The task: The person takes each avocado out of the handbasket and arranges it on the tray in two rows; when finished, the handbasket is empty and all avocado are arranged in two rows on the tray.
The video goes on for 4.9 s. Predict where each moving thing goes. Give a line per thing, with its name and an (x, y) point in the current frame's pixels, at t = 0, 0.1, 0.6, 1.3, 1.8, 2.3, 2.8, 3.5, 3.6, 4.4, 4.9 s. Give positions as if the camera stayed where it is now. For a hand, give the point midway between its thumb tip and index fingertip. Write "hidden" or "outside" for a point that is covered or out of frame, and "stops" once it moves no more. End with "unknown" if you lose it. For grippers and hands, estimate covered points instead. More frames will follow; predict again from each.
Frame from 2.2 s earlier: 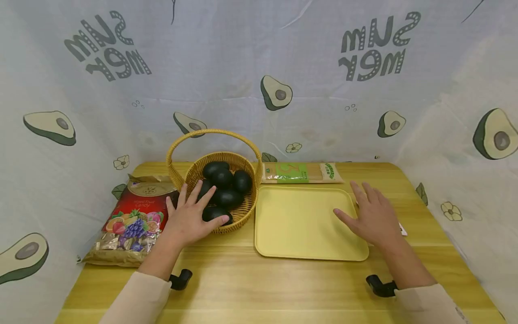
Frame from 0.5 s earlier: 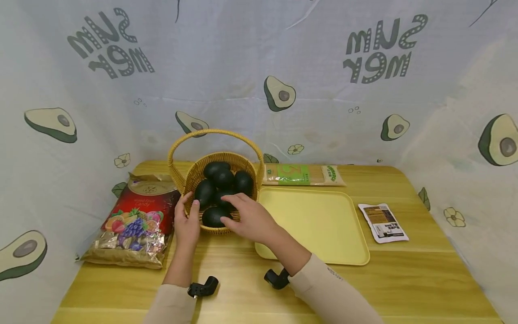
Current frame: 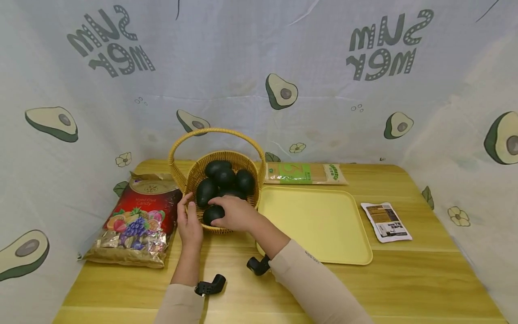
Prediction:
dark green avocado: (215, 215) (215, 215) (214, 213) (226, 198) (245, 194) (280, 186) (292, 183) (273, 194) (271, 195) stops
right hand: (218, 215) (218, 215) (218, 212) (235, 196) (256, 191) (295, 179) (308, 175) (282, 192) (279, 193) (278, 194) (284, 189)

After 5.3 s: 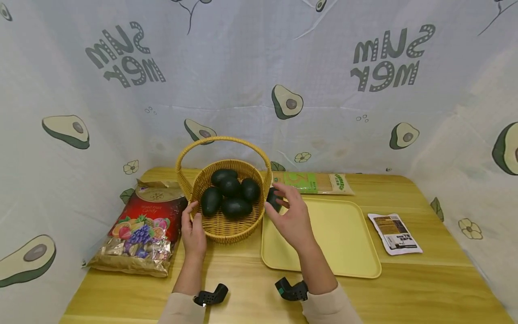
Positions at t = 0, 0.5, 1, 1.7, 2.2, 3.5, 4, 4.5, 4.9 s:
dark green avocado: (236, 208) (236, 208) (230, 210) (227, 210) (236, 202) (304, 195) (314, 201) stops
right hand: (276, 196) (237, 210) (234, 211) (232, 212) (243, 203) (316, 195) (324, 199) stops

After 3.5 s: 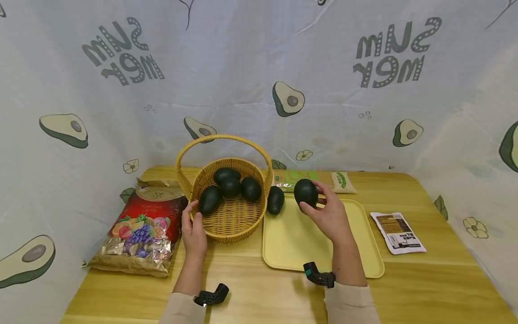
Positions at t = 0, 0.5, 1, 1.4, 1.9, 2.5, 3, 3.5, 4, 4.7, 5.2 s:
dark green avocado: (306, 193) (316, 199) (313, 202) stops
right hand: (318, 193) (326, 198) (325, 200) (325, 199) (326, 200) (326, 199) (328, 191) (294, 194) (254, 212) (236, 192) (234, 187)

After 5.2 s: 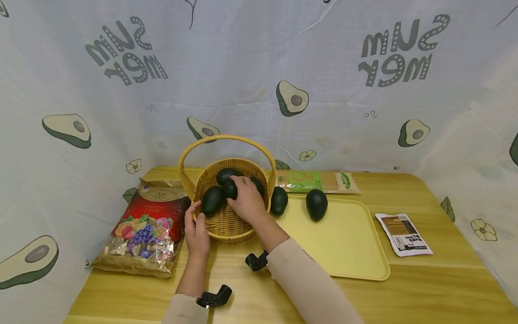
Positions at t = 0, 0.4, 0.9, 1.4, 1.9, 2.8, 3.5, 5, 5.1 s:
dark green avocado: (232, 188) (230, 187) (232, 189) (255, 196) (274, 200) (315, 191) (346, 191) (362, 204) (362, 204)
right hand: (238, 188) (234, 185) (238, 188) (262, 195) (283, 193) (327, 180) (360, 182) (376, 204) (376, 203)

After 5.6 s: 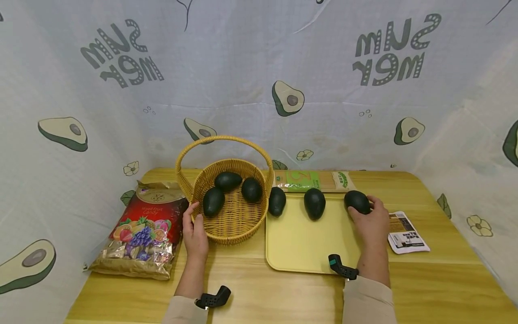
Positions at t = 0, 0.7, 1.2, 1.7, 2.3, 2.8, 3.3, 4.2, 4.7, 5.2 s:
dark green avocado: (357, 202) (357, 204) (358, 204) (357, 204) (356, 203) (356, 204) (354, 205) (346, 206) (360, 206) (356, 205)
right hand: (372, 203) (372, 203) (373, 203) (373, 202) (371, 201) (371, 200) (372, 197) (357, 202) (373, 202) (371, 202)

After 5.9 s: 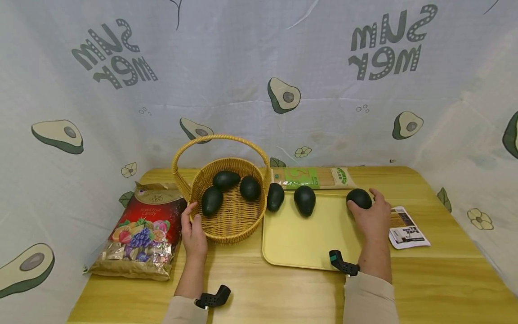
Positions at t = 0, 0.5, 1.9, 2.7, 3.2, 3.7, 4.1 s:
dark green avocado: (304, 201) (304, 201) (315, 200) stops
right hand: (374, 195) (348, 182) (327, 194) (260, 199) (219, 194) stops

